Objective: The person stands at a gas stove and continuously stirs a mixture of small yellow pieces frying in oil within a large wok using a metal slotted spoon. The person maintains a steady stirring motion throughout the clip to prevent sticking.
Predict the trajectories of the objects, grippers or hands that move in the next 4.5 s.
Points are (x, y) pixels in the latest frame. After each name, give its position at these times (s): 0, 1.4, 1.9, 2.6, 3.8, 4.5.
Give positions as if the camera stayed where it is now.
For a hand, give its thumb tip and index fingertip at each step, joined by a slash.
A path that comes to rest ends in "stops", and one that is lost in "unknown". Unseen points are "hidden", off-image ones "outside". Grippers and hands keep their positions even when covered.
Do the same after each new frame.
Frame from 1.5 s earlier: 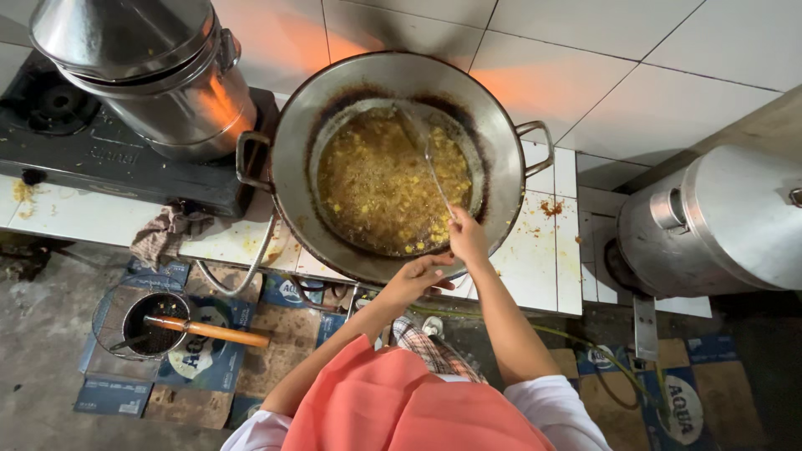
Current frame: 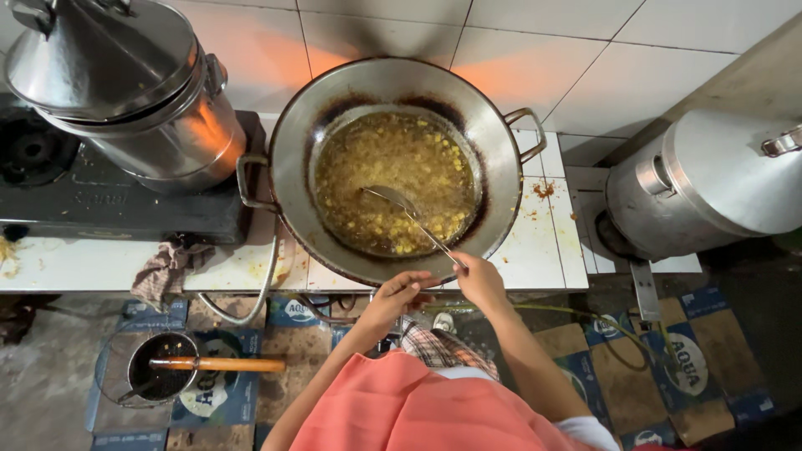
long-handled metal mesh skimmer: (409, 213) (427, 227) (475, 214) (421, 210) (456, 182) (497, 190)
left hand: (416, 284)/(428, 275) (424, 310)/(436, 302) (457, 319)/(466, 311) (455, 302)/(462, 292) (509, 250)/(501, 236) (517, 253)/(511, 240)
right hand: (456, 266)/(451, 253) (460, 293)/(460, 277) (508, 287)/(508, 270) (469, 260)/(462, 247) (513, 200)/(500, 193) (565, 198)/(546, 189)

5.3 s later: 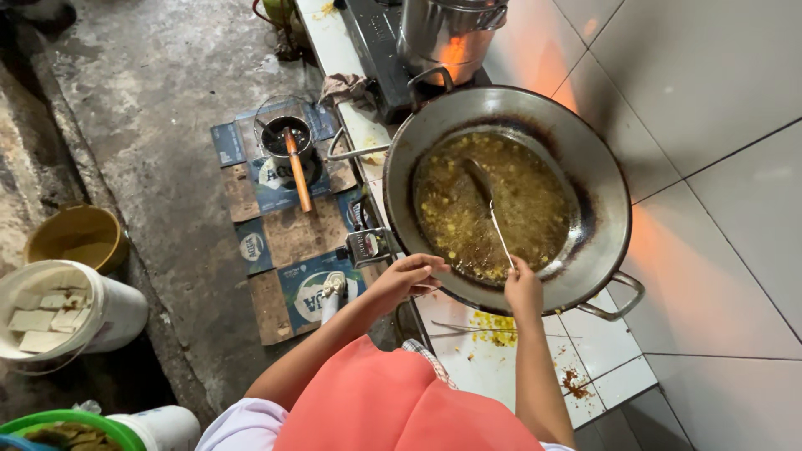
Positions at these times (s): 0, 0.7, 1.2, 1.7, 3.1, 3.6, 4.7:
long-handled metal mesh skimmer: (490, 207) (534, 210) (498, 212) (489, 212) (575, 214) (556, 234) (468, 210)
left hand: (428, 268)/(441, 262) (415, 256)/(425, 249) (416, 258)/(428, 251) (418, 266)/(429, 257) (416, 264)/(427, 257) (423, 246)/(435, 242) (407, 172)/(420, 173)
right hand: (510, 268)/(512, 254) (536, 272)/(540, 258) (507, 286)/(509, 269) (504, 286)/(507, 269) (571, 278)/(577, 263) (550, 291)/(554, 280) (453, 271)/(466, 263)

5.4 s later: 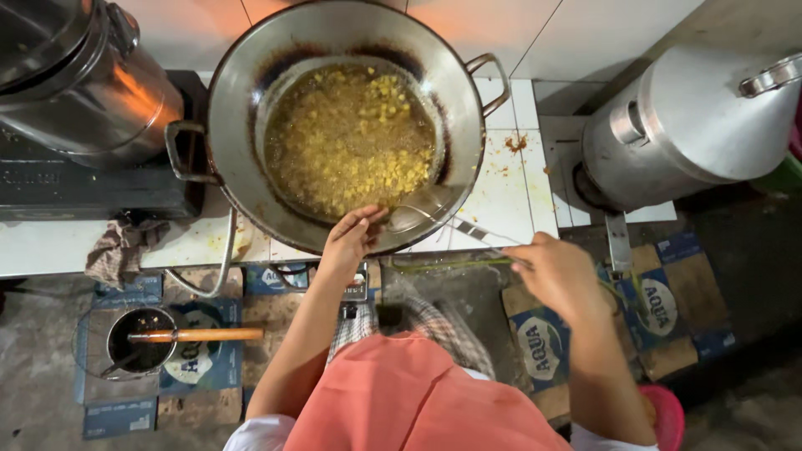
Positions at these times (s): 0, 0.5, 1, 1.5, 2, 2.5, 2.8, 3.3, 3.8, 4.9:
long-handled metal mesh skimmer: (449, 220) (438, 231) (401, 216) (363, 172) (352, 140) (360, 164) (363, 173) (385, 172) (350, 177) (360, 141)
left hand: (364, 222)/(373, 210) (367, 251)/(376, 240) (354, 234)/(365, 224) (315, 232)/(326, 224) (305, 226)/(318, 217) (309, 226)/(321, 219) (306, 227)/(319, 221) (302, 221)/(313, 213) (306, 228)/(318, 221) (312, 239)/(325, 232)
right hand: (514, 266)/(508, 252) (497, 283)/(497, 277) (438, 283)/(440, 278) (388, 236)/(389, 232) (368, 193)/(372, 189) (379, 228)/(383, 224) (388, 246)/(395, 240) (425, 247)/(431, 238) (383, 247)/(387, 240) (391, 210)/(389, 200)

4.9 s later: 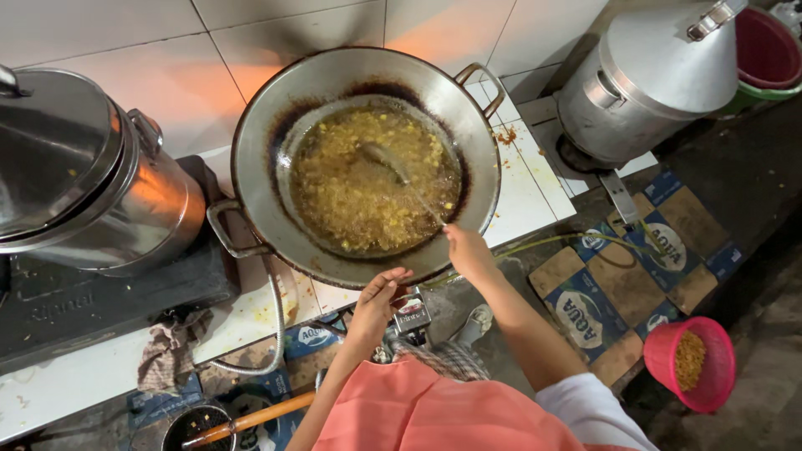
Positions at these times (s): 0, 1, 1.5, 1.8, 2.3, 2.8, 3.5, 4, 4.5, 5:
long-handled metal mesh skimmer: (403, 179) (456, 187) (420, 214) (429, 206) (428, 182) (401, 197) (463, 177) (433, 205) (412, 207) (384, 203)
right hand: (450, 235)/(445, 226) (480, 240)/(474, 239) (455, 253)/(448, 257) (472, 250)/(463, 253) (466, 250)/(462, 242) (448, 265)/(441, 255) (484, 240)/(480, 232) (459, 260)/(451, 255) (450, 263)/(445, 255) (432, 270)/(428, 258)

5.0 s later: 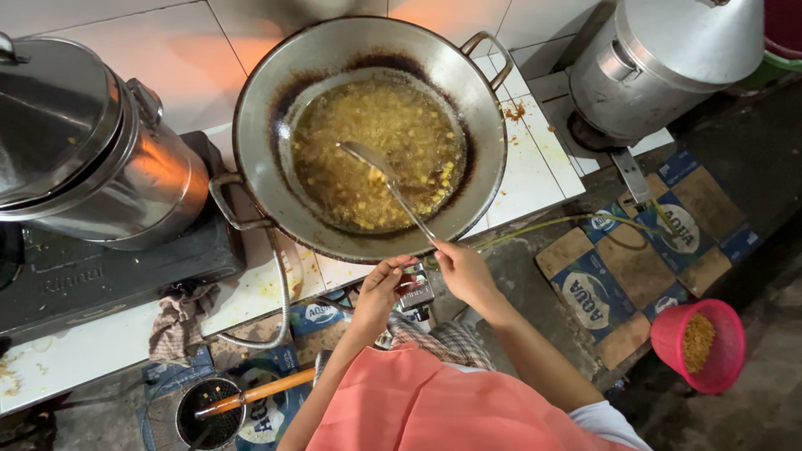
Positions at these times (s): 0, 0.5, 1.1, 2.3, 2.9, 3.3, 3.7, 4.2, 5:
long-handled metal mesh skimmer: (390, 183) (407, 180) (393, 135) (429, 190) (396, 194) (409, 180) (460, 135) (458, 151) (412, 170)
left hand: (397, 269)/(407, 261) (394, 271)/(406, 263) (390, 274)/(400, 264) (400, 261)/(409, 253) (378, 264)/(387, 254) (368, 266)/(376, 254) (361, 267)/(368, 254) (369, 269)/(377, 256) (386, 264)/(395, 254)
right hand: (437, 252)/(434, 239) (457, 245)/(452, 236) (424, 192)/(417, 171) (479, 259)/(470, 241) (451, 264)/(443, 245) (462, 249)/(457, 234) (487, 207)/(486, 189) (481, 207)/(481, 192) (462, 232)/(457, 215)

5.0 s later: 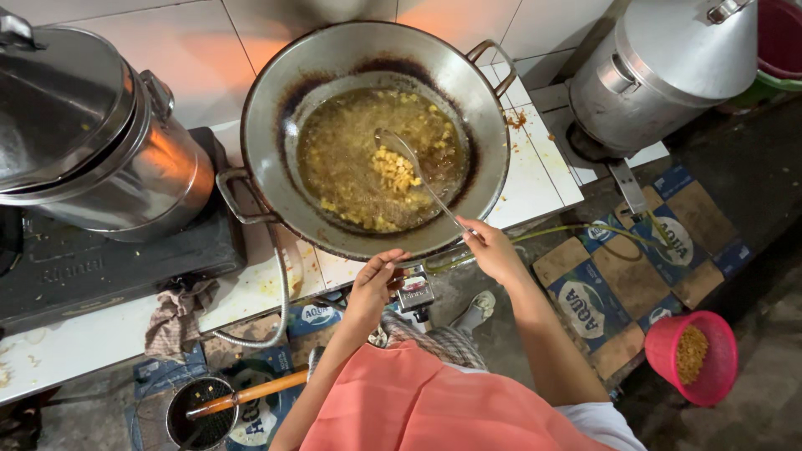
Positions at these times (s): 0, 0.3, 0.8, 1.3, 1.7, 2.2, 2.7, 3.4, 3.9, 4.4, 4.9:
long-handled metal mesh skimmer: (416, 173) (399, 159) (390, 192) (421, 182) (462, 165) (458, 176) (440, 169) (442, 168) (419, 167) (378, 164) (380, 180)
right hand: (464, 235)/(459, 218) (453, 239)/(446, 217) (442, 252)/(434, 236) (464, 244)/(458, 228) (487, 232)/(487, 211) (478, 237)/(476, 220) (473, 230)/(469, 212) (462, 215)/(460, 200) (459, 226)/(455, 206) (433, 235)/(424, 213) (430, 239)/(415, 220)

